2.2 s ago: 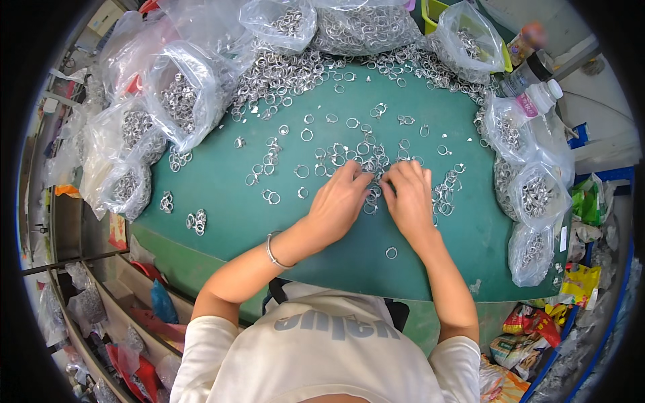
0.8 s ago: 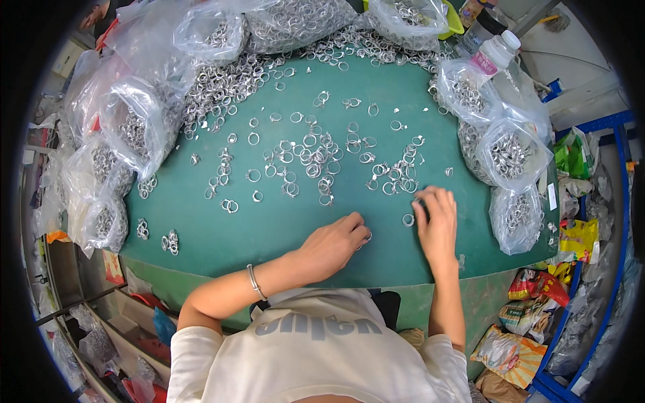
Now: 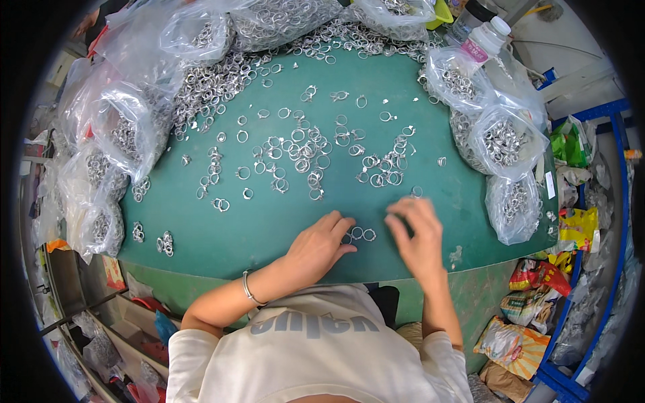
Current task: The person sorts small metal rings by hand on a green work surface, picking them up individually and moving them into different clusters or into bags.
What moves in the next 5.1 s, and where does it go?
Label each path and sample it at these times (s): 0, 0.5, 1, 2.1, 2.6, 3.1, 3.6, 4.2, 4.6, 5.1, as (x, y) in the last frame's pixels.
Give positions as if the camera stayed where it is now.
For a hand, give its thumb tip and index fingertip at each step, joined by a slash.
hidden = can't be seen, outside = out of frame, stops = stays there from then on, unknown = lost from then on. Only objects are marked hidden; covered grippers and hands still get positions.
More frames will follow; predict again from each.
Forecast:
left hand: (353, 250)/(355, 222) (349, 247)/(350, 221) (347, 241)/(353, 225) (369, 193)/(384, 177) (361, 192)/(362, 174) (351, 193)/(353, 180) (363, 202)/(363, 183) (356, 200)/(358, 181) (353, 211)/(357, 189) (362, 230)/(366, 209)
right hand: (388, 223)/(391, 207) (392, 187)/(393, 174) (380, 239)/(391, 217) (401, 163)/(410, 138) (414, 150)/(415, 138) (406, 181)/(405, 172) (416, 181)/(412, 173) (402, 190)/(405, 171) (378, 228)/(377, 216) (432, 187)/(433, 178)

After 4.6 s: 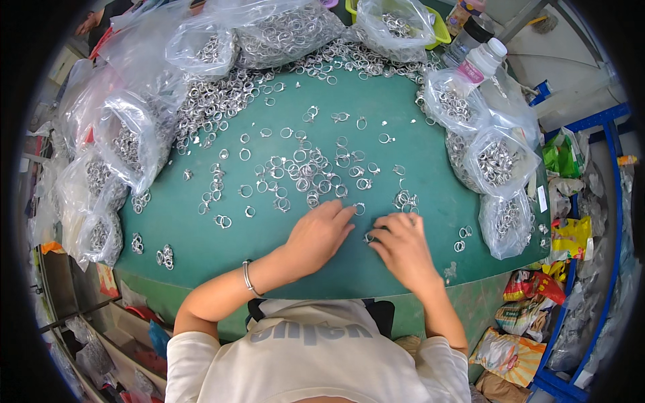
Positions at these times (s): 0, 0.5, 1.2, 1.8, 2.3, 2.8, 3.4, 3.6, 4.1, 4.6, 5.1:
silver ring: hidden hidden (385, 241) (384, 240) (382, 239) (367, 257) (329, 231) (333, 232) stops
silver ring: hidden hidden hidden (404, 234) (397, 245) (397, 245) (422, 242) (431, 252) (393, 258) stops
left hand: (351, 229)/(355, 208) (359, 247)/(363, 228) (350, 236)/(362, 233) (358, 253)/(363, 235) (377, 255)/(381, 239) (359, 265)/(363, 257) (327, 243)/(327, 236) (329, 244)/(329, 237) (332, 246)/(333, 226) stops
right hand: (374, 246)/(374, 235) (426, 206)/(428, 197) (395, 240)/(398, 232) (403, 242)/(409, 228) (414, 227)/(418, 215) (424, 220)/(426, 211) (421, 249)/(427, 237) (431, 257)/(438, 246) (392, 266)/(393, 253) (383, 200)/(381, 191) (416, 205)/(419, 198)

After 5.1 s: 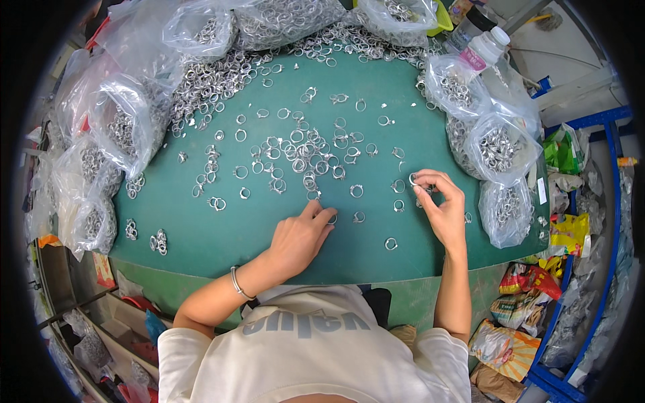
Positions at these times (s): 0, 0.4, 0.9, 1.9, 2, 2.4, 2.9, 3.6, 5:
silver ring: (332, 219) (332, 221) (347, 218) stops
silver ring with ornament: hidden hidden (409, 172) (409, 172) (409, 170) (375, 225) (344, 229) (312, 214) (358, 133)
small bunch of silver rings: hidden hidden hidden hidden hidden (328, 231) (329, 244) (292, 220) hidden
left hand: (330, 228)/(333, 213) (330, 231)/(334, 216) (340, 231)/(348, 212) (342, 234)/(347, 213) (344, 234)/(350, 214) (334, 209)/(354, 212) (328, 220)/(354, 219) (314, 219)/(317, 217) (357, 139)/(360, 150)
right hand: (415, 190)/(419, 183) (426, 210)/(433, 191) (405, 236)/(408, 228) (419, 176)/(423, 163) (415, 172)/(418, 163) (380, 223)/(375, 220) (352, 227)/(348, 222) (343, 223)/(339, 216) (380, 218)/(380, 210)

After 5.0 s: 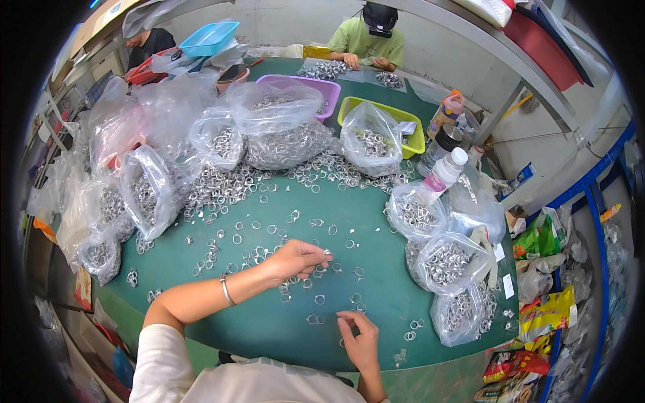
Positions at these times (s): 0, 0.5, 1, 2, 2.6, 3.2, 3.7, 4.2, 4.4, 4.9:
silver ring with ornament: (326, 253) (388, 249) hidden hidden hidden hidden hidden hidden hidden hidden
left hand: (325, 257)/(328, 266) (389, 252)/(384, 261) (388, 232)/(397, 232) (174, 306)/(177, 294) (140, 276)/(137, 262) (230, 296)/(232, 275) (221, 274)/(223, 254) (256, 294)/(260, 272) (266, 305)/(274, 288) (264, 292)/(269, 272)
right hand: (339, 320)/(340, 314) (347, 326)/(348, 318) (352, 329)/(352, 323) (286, 321)/(284, 316) (289, 317)/(285, 303) (248, 283)/(242, 262) (243, 243)/(240, 238) (320, 266)/(316, 262) (298, 250)/(296, 244) (317, 256)/(310, 248)

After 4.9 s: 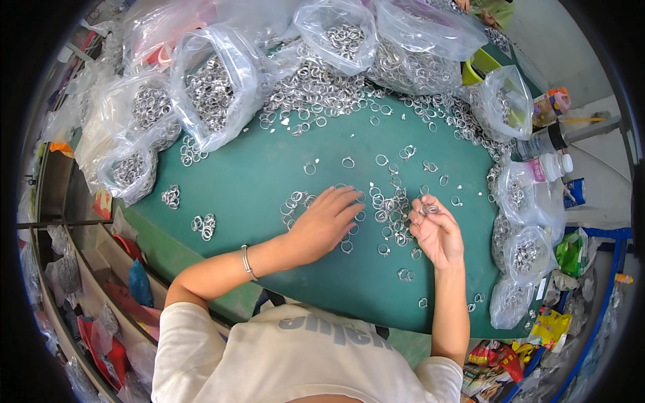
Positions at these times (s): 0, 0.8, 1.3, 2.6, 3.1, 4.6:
left hand: (351, 231)/(366, 210) (340, 226)/(351, 211) (347, 242)/(359, 227) (372, 219)/(386, 221) outside (323, 236)/(337, 227)
right hand: (431, 209)/(424, 196) (389, 228)/(394, 221) (382, 222)/(382, 213) (393, 237)/(390, 232) (404, 234)/(396, 234) (375, 272)/(372, 255)

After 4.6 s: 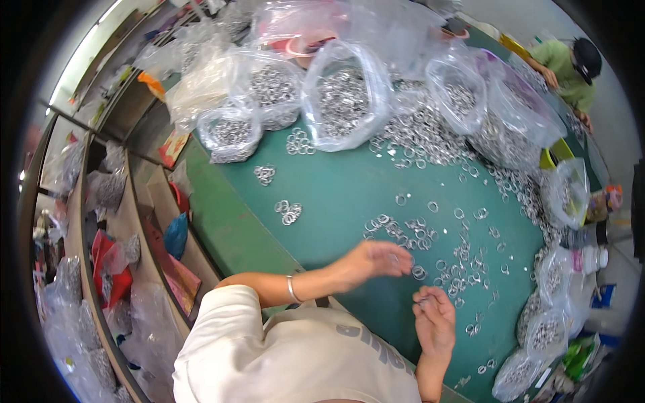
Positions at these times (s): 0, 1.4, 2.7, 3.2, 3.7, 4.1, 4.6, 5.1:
left hand: (392, 260)/(405, 256) (310, 222)/(318, 208) (386, 261)/(403, 254) (406, 239)/(415, 232) (402, 261)/(413, 250) (414, 265)/(431, 253) (397, 275)/(414, 264) (389, 250)/(403, 230)
right hand: (423, 304)/(426, 289) (345, 243)/(347, 214) (428, 257)/(433, 246) (434, 261)/(439, 249) (405, 274)/(411, 260) (544, 278)/(544, 278) (449, 269)/(460, 258) (487, 276)/(480, 279)

